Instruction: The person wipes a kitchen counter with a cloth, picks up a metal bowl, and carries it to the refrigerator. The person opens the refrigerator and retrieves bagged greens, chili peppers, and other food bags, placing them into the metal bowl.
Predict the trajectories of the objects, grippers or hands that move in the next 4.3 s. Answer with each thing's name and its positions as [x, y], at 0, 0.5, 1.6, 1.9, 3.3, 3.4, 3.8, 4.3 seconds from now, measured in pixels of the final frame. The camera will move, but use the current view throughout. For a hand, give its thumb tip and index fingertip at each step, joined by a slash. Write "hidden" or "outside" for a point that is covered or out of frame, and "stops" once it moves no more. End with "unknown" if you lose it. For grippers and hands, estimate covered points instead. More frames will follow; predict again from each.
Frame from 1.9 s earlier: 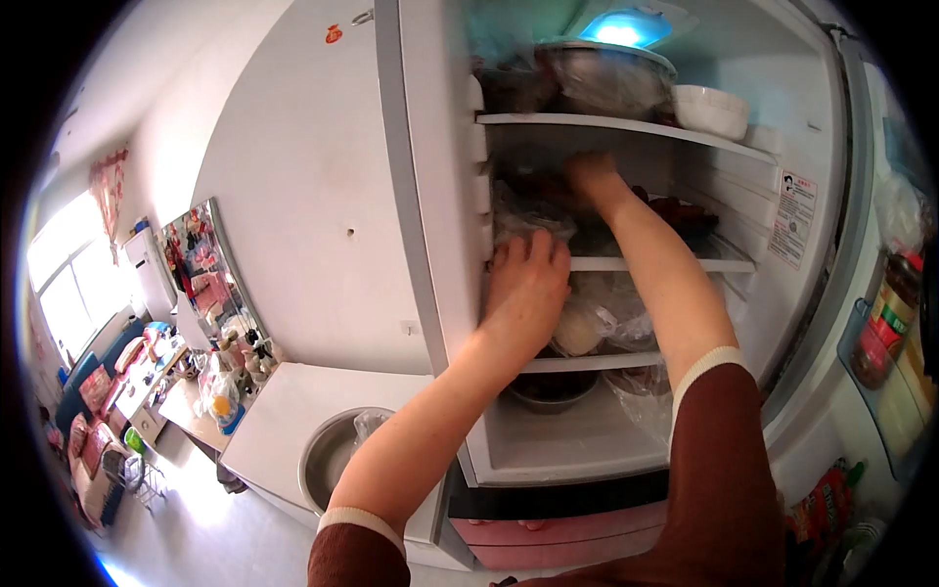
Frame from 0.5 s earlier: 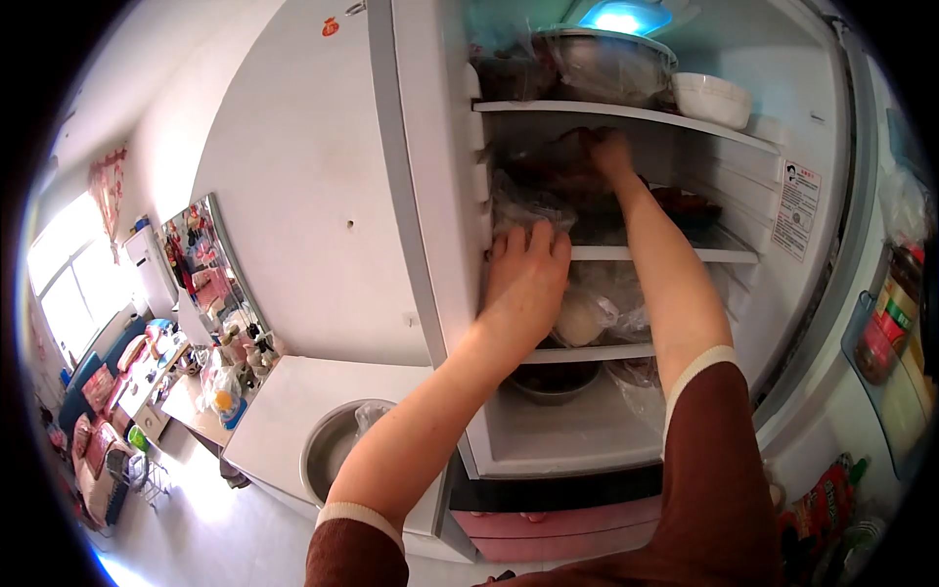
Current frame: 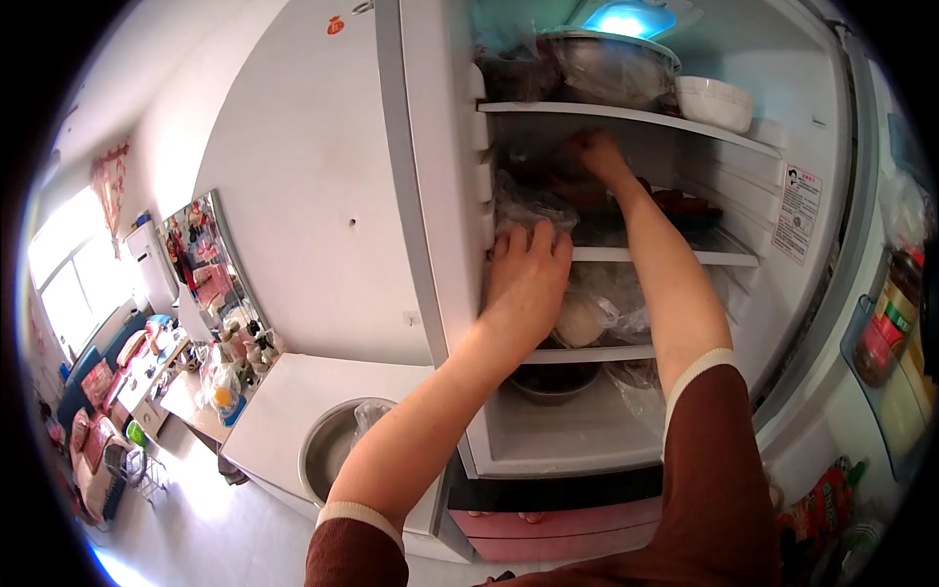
clear plastic bag of chili peppers: [565, 179] [554, 176] [541, 172] [542, 173] [538, 174] [537, 173] [565, 178] [559, 178]
right hand: [566, 143]/[567, 138] [570, 194]/[581, 181] [548, 173]/[554, 158] [551, 142]/[557, 138] [532, 131]/[535, 128] [532, 122]/[533, 121] [572, 127]/[566, 131] [557, 163]/[569, 153]

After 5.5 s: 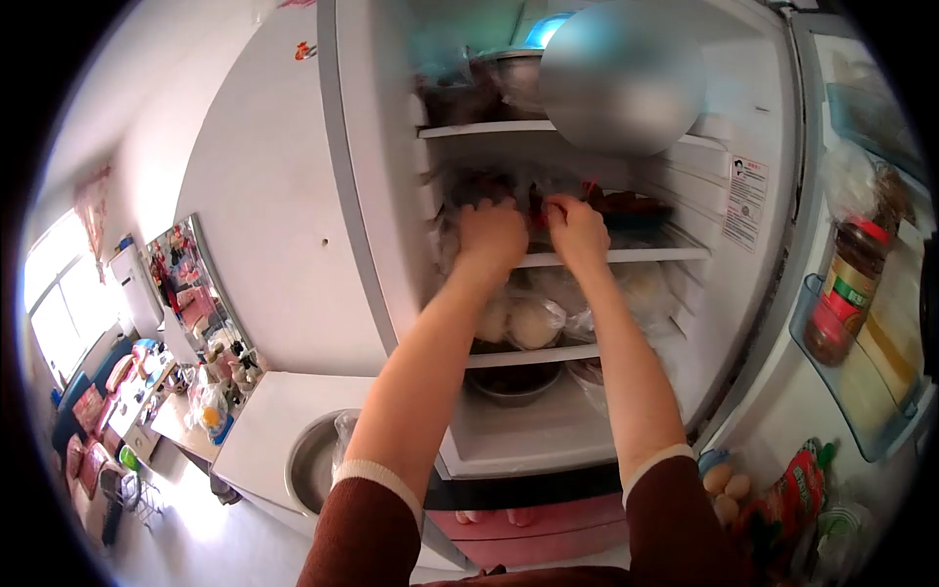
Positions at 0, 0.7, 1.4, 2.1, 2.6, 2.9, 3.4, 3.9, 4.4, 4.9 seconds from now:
clear plastic bag of chili peppers: [534, 197] [501, 187] [553, 202] [527, 207] [555, 220] [556, 214] [537, 209] [545, 222] [532, 212] [545, 215]
small crumpled plastic bag of pale food: [452, 242] [443, 249] [500, 271] stops
left hand: [509, 234]/[508, 228] [511, 236]/[516, 222] [521, 232]/[523, 214] [481, 188]/[477, 165] [525, 209]/[561, 195] [533, 204]/[546, 194] [493, 180]/[505, 170] [507, 201]/[514, 200] [488, 240]/[485, 240] [511, 221]/[534, 196]
right hand: [548, 210]/[548, 203] [526, 190]/[516, 179] [591, 152]/[589, 148] [536, 190]/[528, 149] [557, 207]/[574, 173] [556, 205]/[559, 199] [567, 220]/[562, 208] [524, 179]/[525, 173] stops

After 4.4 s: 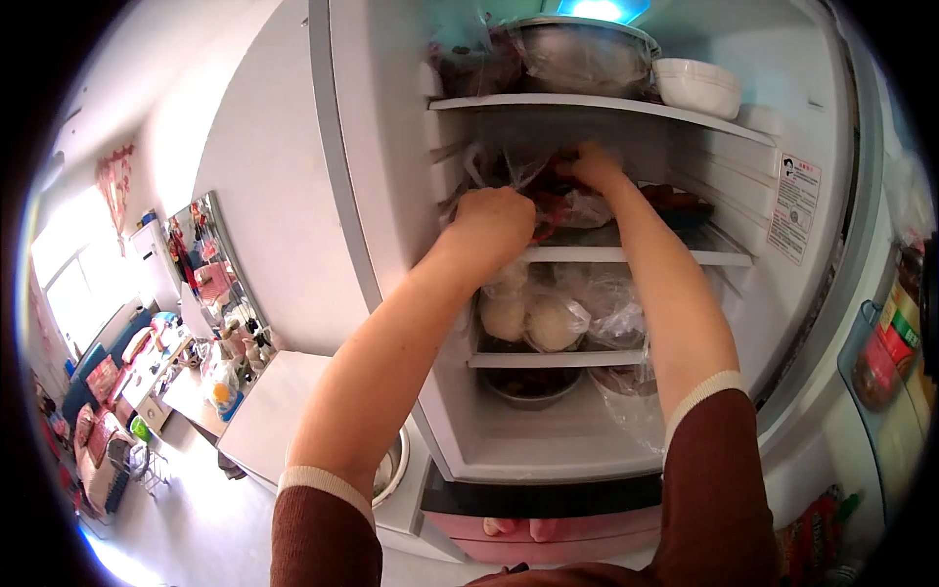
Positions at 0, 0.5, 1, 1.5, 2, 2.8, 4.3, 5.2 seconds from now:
clear plastic bag of chili peppers: [560, 200] [575, 203] [560, 183] [556, 180] [564, 182] [570, 199] [573, 210] [580, 208]
bunch of red and green chili peppers: hidden hidden [540, 171] [519, 174] [513, 189] [522, 196] [539, 234] [546, 221]
left hand: [508, 229]/[505, 229] [535, 208]/[563, 181] [522, 152]/[533, 141] [481, 147]/[494, 139] [479, 158]/[489, 145] [498, 173]/[507, 164] [538, 176]/[542, 167] [559, 190]/[562, 183]
right hand: [556, 174]/[563, 156] [551, 169]/[561, 162] [572, 143]/[570, 148] [578, 149]/[574, 150] [587, 152]/[571, 149] [593, 187]/[580, 172] [596, 175]/[577, 170] [593, 144]/[582, 147]

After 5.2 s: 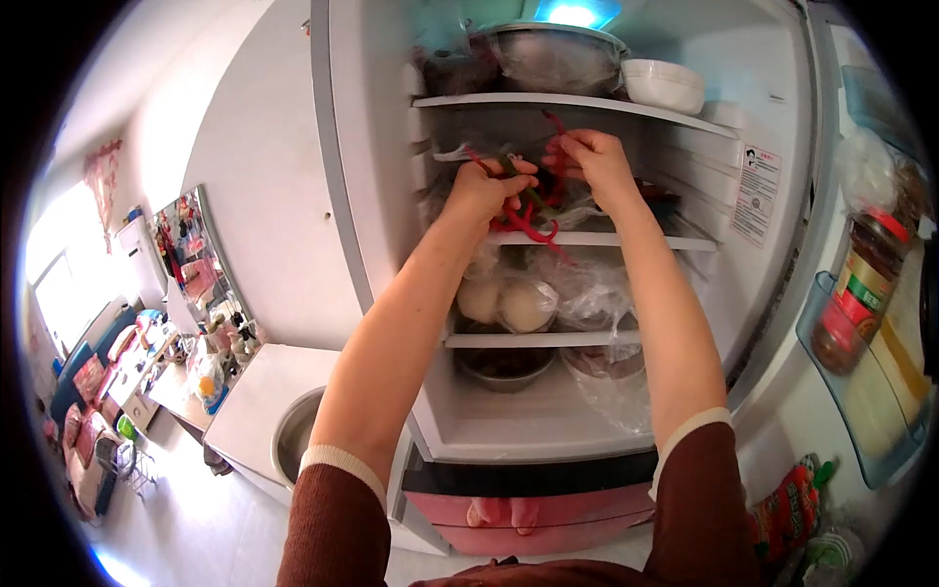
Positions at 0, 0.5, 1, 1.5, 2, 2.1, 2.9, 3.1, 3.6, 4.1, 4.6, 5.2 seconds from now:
clear plastic bag of chili peppers: [549, 197] [546, 193] [537, 190] [528, 182] [521, 179] [517, 177] [556, 179] [555, 179] [546, 180] [541, 184] [537, 188] [524, 175]
bunch of red and green chili peppers: [516, 208] [490, 173] [473, 181] [482, 195] [531, 241] [530, 243] [504, 201] [514, 180] [510, 187] [516, 181] [511, 180] [414, 219]
left hand: [529, 179]/[532, 173] [480, 103]/[493, 97] [470, 108]/[475, 110] [498, 167]/[498, 161] [535, 231]/[533, 215] [532, 236]/[531, 220] [518, 167]/[529, 164] [508, 136]/[508, 129] [487, 146]/[478, 141] [510, 131]/[506, 128] [502, 129]/[499, 128] [409, 138]/[425, 126]
right hand: [561, 138]/[551, 141] [553, 168]/[545, 167] [529, 159]/[528, 154] [494, 116]/[503, 126] [527, 164]/[530, 158] [532, 172]/[533, 166] [554, 129]/[552, 134] [571, 130]/[562, 129] [581, 141]/[570, 133] [535, 147]/[533, 149] [523, 164]/[522, 147] [526, 136]/[531, 127]

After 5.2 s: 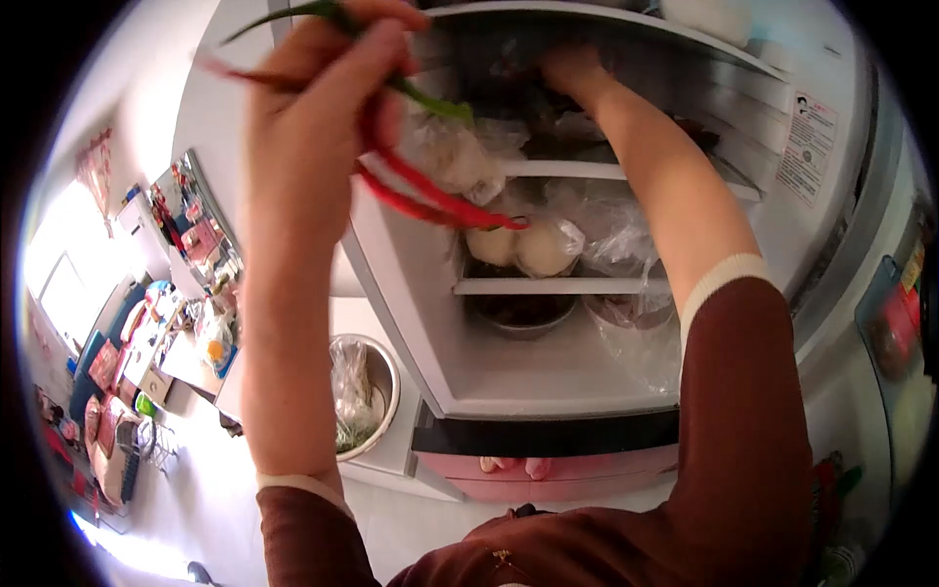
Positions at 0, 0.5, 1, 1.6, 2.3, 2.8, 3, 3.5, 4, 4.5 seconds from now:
clear plastic bag of chili peppers: [540, 103] [555, 109] [596, 126] [560, 105] stops
bunch of red and green chili peppers: [393, 147] [185, 331] [212, 354] [216, 392] [239, 415] [227, 392] [230, 364] [282, 352] [319, 389] [323, 404]
white bowl of food wrapped in a plastic bag: [616, 232] [616, 232] [616, 232] [627, 228] [645, 224] [677, 242] [703, 285] [684, 384] [680, 416] [638, 432]
left hand: [378, 40]/[403, 24] [108, 296]/[122, 280] [152, 328]/[159, 310] [171, 366]/[175, 352] [190, 389]/[192, 371] [189, 362]/[191, 348] [200, 335]/[202, 324] [259, 310]/[258, 299] [314, 349]/[316, 355] [317, 387]/[304, 368]
right hand: [541, 58]/[546, 49] [510, 102]/[514, 105] [592, 64]/[603, 54] [623, 240]/[628, 202] [683, 226]/[687, 207] [724, 250]/[737, 232] [748, 295]/[769, 277] [732, 406]/[755, 382] [721, 436]/[747, 407] [685, 464]/[713, 430]

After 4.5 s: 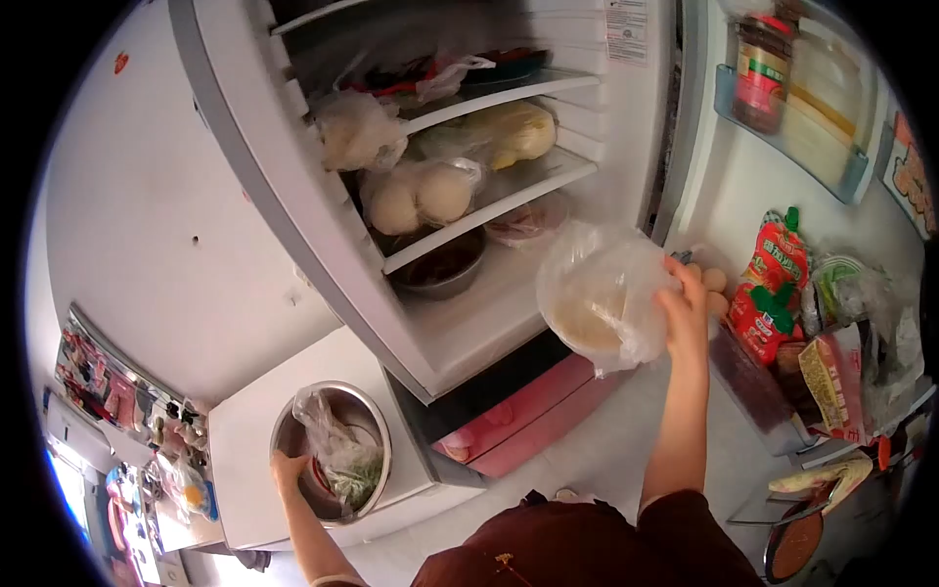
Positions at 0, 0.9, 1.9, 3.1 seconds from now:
white bowl of food wrapped in a plastic bag: [605, 296] [615, 306] [605, 326] [605, 331]
clear plastic bag of green vegetables: [458, 144] [458, 144] [476, 152] [470, 165]
left hand: [303, 460]/[280, 451] [541, 156]/[534, 131] [494, 134]/[457, 125] [439, 158]/[430, 152]
right hand: [659, 292]/[661, 257] [655, 296]/[648, 266] [649, 307]/[640, 276] [647, 313]/[636, 281]

